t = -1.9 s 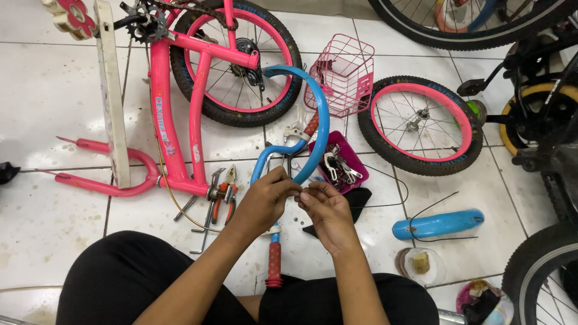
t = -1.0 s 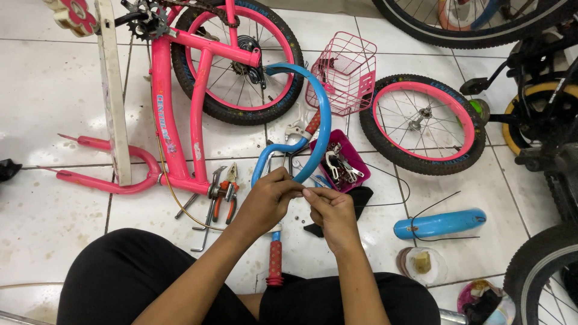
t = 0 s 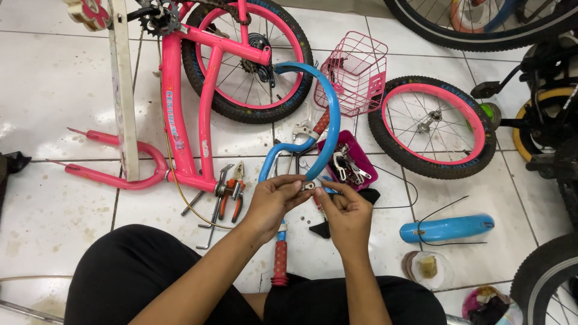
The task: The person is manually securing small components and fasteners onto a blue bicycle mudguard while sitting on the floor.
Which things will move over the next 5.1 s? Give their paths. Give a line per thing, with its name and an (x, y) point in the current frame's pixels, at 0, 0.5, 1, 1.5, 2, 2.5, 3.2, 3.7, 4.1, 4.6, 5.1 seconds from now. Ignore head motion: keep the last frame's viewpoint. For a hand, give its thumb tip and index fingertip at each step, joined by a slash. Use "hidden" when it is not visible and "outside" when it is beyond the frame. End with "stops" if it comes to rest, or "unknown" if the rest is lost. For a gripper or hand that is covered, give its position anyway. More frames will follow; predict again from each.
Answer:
left hand: (299, 184)/(304, 179) (304, 184)/(312, 188) (303, 186)/(306, 183) (301, 183)/(305, 181) (303, 187)/(307, 185) (306, 190)/(310, 188) (305, 191)/(311, 188) (306, 191)/(312, 188) (308, 187)/(312, 184) (310, 182)/(314, 192) (309, 186)/(312, 192)
right hand: (318, 192)/(321, 186) (320, 194)/(319, 190) (334, 201)/(324, 183) (313, 205)/(319, 210) (325, 195)/(322, 187) (313, 194)/(316, 189) (313, 190)/(314, 187) (314, 190)/(324, 182) (313, 190)/(323, 184) (313, 190)/(318, 190) (312, 191)/(318, 189)

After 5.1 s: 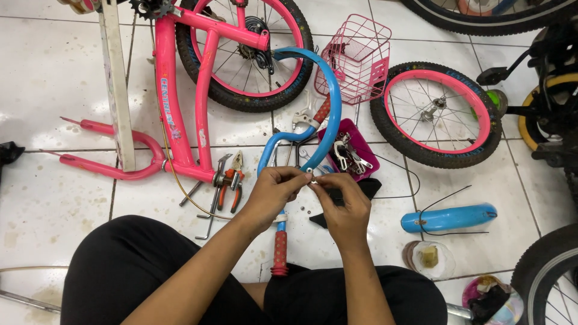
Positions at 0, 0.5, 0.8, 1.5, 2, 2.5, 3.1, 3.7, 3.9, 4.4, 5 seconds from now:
left hand: (310, 176)/(313, 183) (295, 163)/(303, 169) (300, 168)/(310, 173) (305, 171)/(306, 176) (309, 177)/(308, 180) stops
right hand: (313, 182)/(319, 180) (295, 190)/(297, 191) (291, 192)/(292, 188) (315, 190)/(318, 184) (312, 187)/(310, 181) stops

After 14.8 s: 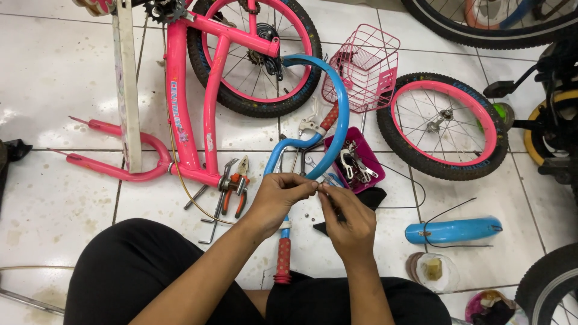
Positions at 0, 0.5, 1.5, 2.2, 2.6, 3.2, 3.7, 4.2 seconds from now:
left hand: (321, 185)/(317, 187) (322, 185)/(319, 187) (321, 186)/(318, 187) (322, 186)/(319, 189) (323, 187)/(319, 189) (323, 188)/(320, 190) (323, 187)/(320, 189) (308, 177)/(304, 175)
right hand: (322, 191)/(322, 184) (321, 190)/(324, 182) (320, 193)/(323, 184) (321, 191)/(326, 180) (322, 192)/(328, 180) (321, 191)/(326, 182) (320, 193)/(325, 181) (330, 195)/(331, 192)

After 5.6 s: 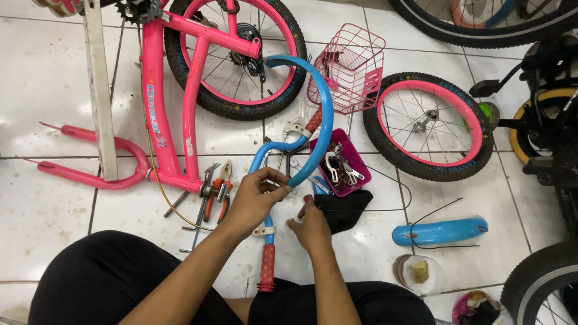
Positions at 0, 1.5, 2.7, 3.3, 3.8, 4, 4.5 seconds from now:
small metal bolt fastener: hidden (312, 213) (291, 216) (291, 215) (309, 193) stops
left hand: (288, 191)/(287, 183) (304, 204)/(309, 196) (301, 194)/(299, 187) (296, 195)/(297, 187) (306, 201)/(307, 193) stops
right hand: (293, 220)/(301, 218) (311, 202)/(309, 198) (308, 208)/(306, 205) (298, 221)/(297, 218) (315, 201)/(311, 198) (312, 201)/(309, 196) (312, 197)/(310, 191)

